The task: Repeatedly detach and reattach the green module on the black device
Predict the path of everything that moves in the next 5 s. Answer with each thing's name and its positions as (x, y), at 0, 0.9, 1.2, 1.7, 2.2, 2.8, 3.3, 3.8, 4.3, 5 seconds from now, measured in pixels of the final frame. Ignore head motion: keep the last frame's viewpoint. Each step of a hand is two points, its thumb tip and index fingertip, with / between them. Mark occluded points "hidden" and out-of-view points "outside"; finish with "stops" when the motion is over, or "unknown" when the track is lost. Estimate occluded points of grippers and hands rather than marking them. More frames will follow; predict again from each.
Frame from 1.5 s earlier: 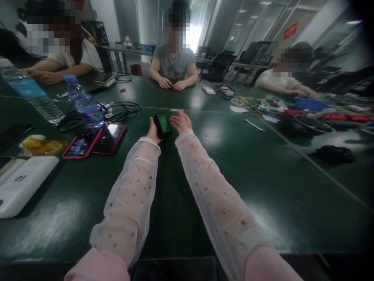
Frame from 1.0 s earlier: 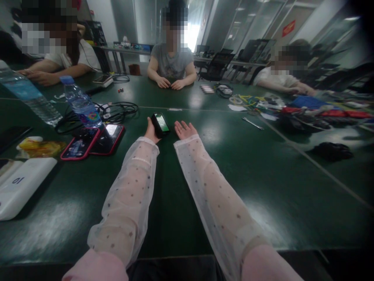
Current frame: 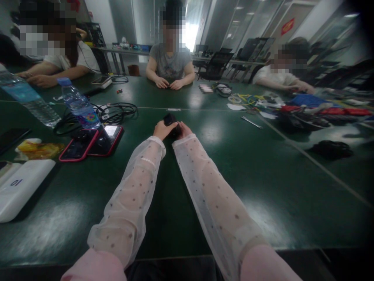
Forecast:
black plastic device case: (172, 125) (158, 119) (155, 123) (157, 124) stops
green circuit board module: hidden (178, 124) (179, 124) (179, 124) (179, 124) (179, 124) (178, 124) (166, 117) (163, 120) (160, 124)
right hand: (180, 122)/(176, 120) (181, 124)/(178, 119) (181, 124)/(177, 119) (180, 124)/(176, 119) (181, 123)/(176, 119) (181, 123)/(176, 119) (180, 120)/(179, 119) (171, 112)/(173, 107) (163, 116)/(166, 110) (178, 115)/(175, 116)

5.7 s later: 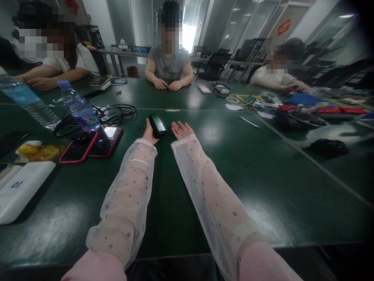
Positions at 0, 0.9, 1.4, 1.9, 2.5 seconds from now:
black plastic device case: (157, 126) (159, 127) (174, 125) (167, 125) (159, 125)
green circuit board module: (159, 123) (161, 124) (170, 125) (179, 125) (180, 125)
left hand: (147, 118)/(161, 120) (151, 117)/(162, 120) (179, 124)/(172, 122) unknown
right hand: (185, 123)/(181, 122) (183, 122)/(178, 121) (178, 122)/(173, 122) (182, 123)/(177, 120) (183, 123)/(177, 120)

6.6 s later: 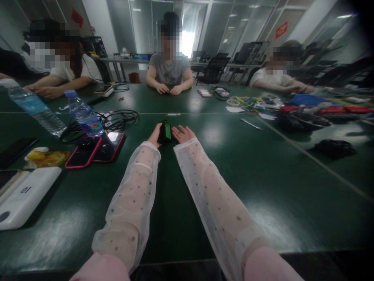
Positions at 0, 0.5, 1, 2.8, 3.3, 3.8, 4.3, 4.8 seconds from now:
black plastic device case: hidden (176, 129) (170, 119) (158, 130) (161, 131) stops
green circuit board module: hidden hidden (180, 130) (179, 130) (170, 121) (166, 124) (160, 129) (162, 130)
right hand: (185, 127)/(180, 126) (179, 127)/(174, 127) (183, 127)/(178, 123) (183, 126)/(177, 125) (171, 112)/(173, 110) (164, 121)/(165, 116) (184, 122)/(179, 121) (186, 128)/(180, 126)

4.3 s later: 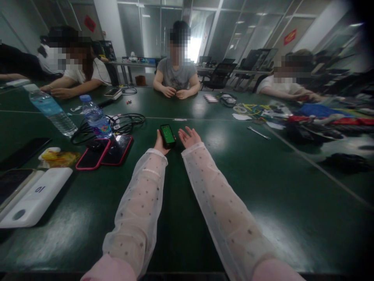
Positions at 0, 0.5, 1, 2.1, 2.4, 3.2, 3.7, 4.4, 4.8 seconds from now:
green circuit board module: (168, 134) (169, 136) hidden (186, 138) (186, 138) (177, 129) (173, 130) (165, 135) (165, 135)
right hand: (191, 129)/(186, 127) (193, 134)/(187, 132) (190, 134)/(183, 133) (188, 137)/(180, 133) (188, 137)/(182, 133) (179, 126)/(183, 122) (170, 131)/(174, 122) (189, 133)/(182, 132) (190, 136)/(184, 133)

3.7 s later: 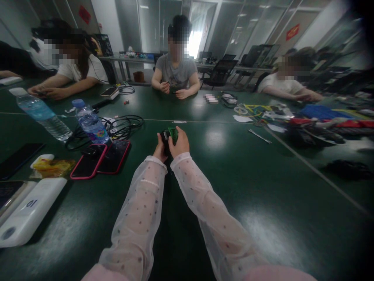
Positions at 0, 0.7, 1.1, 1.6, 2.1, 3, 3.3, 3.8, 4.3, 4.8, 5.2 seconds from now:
black plastic device case: (166, 144) (163, 142) (163, 142) (166, 142) (167, 142) (180, 139) (182, 138) (183, 136) (170, 133) (165, 141) (162, 142)
green circuit board module: (172, 136) (164, 140) (164, 140) (166, 140) (167, 139) hidden hidden hidden (184, 141) stops
left hand: (159, 133)/(174, 135) (155, 135)/(168, 135) (155, 132)/(169, 135) (159, 131)/(171, 136) (170, 141)/(172, 137) (183, 141)/(177, 133) (188, 141)/(178, 130) (189, 139)/(182, 131) (168, 124)/(170, 127) (156, 132)/(170, 136) (155, 132)/(169, 135)
right hand: (168, 137)/(173, 127) (188, 138)/(182, 136) (189, 140)/(183, 137) (189, 140)/(184, 137) (189, 140)/(184, 137) (184, 137)/(179, 138) (186, 138)/(179, 138) stops

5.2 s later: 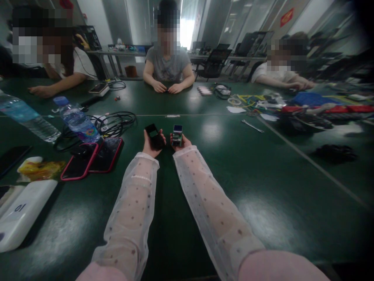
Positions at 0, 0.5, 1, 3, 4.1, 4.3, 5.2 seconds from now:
green circuit board module: (177, 136) (177, 135) (177, 136) hidden (162, 132) (159, 135) (160, 135)

